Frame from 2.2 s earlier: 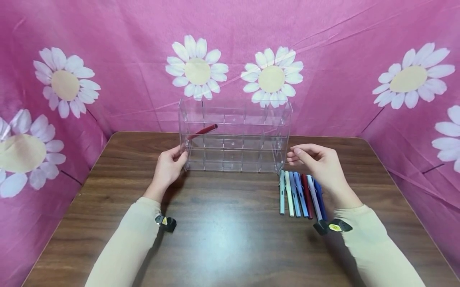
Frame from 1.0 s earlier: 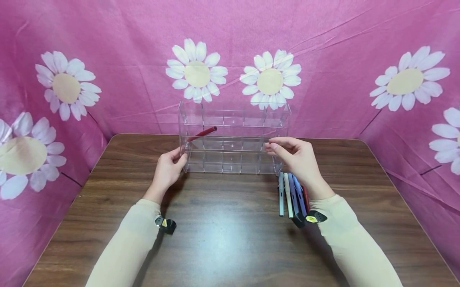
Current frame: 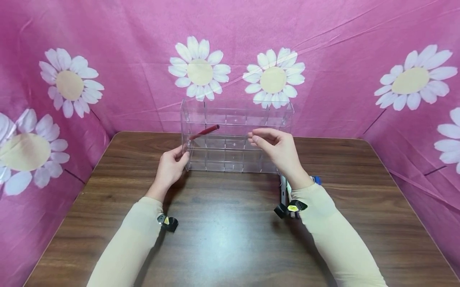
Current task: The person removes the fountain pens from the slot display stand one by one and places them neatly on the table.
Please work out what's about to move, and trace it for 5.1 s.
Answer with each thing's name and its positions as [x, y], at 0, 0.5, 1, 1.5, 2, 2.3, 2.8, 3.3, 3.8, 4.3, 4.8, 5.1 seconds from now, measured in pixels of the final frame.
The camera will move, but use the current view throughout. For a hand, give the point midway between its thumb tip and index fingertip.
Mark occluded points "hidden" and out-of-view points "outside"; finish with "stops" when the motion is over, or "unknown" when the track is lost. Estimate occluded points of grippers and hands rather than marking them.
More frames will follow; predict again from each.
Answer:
dark red fountain pen: [204, 132] [204, 132] [204, 132] [204, 132] [204, 132] [204, 132] [204, 132] [205, 131] [206, 129] [209, 126] [212, 124] [216, 123]
right hand: [257, 134] [248, 133] [242, 130] [232, 129] [226, 127] [221, 126] [216, 127] [217, 126] [220, 122] [223, 119] [228, 116] [233, 114]

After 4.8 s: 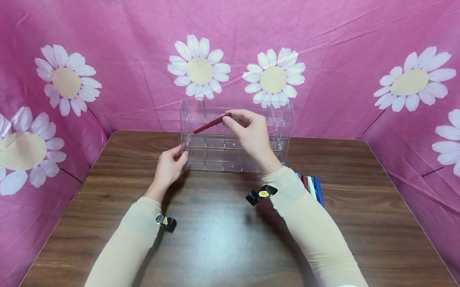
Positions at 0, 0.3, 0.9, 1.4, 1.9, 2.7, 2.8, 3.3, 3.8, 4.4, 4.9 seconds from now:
dark red fountain pen: [212, 124] [216, 122] [224, 123] [229, 125] [237, 128] [249, 133] [252, 135] [256, 139] [263, 147] [268, 153] [275, 157]
right hand: [228, 115] [233, 114] [243, 113] [248, 113] [253, 112] [267, 115] [268, 115] [273, 117] [278, 125] [283, 130] [290, 134]

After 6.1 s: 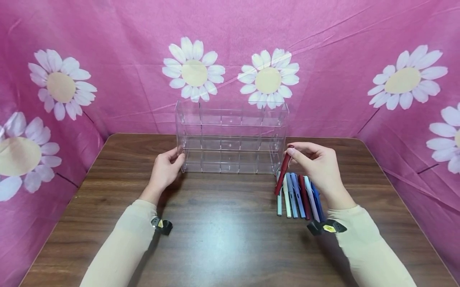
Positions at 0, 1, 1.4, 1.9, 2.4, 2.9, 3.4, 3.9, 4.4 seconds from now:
dark red fountain pen: [283, 171] [295, 179] [302, 184] [314, 191] [324, 194] stops
right hand: [295, 149] [304, 155] [312, 160] [323, 166] [329, 170] [331, 173] [326, 174] stops

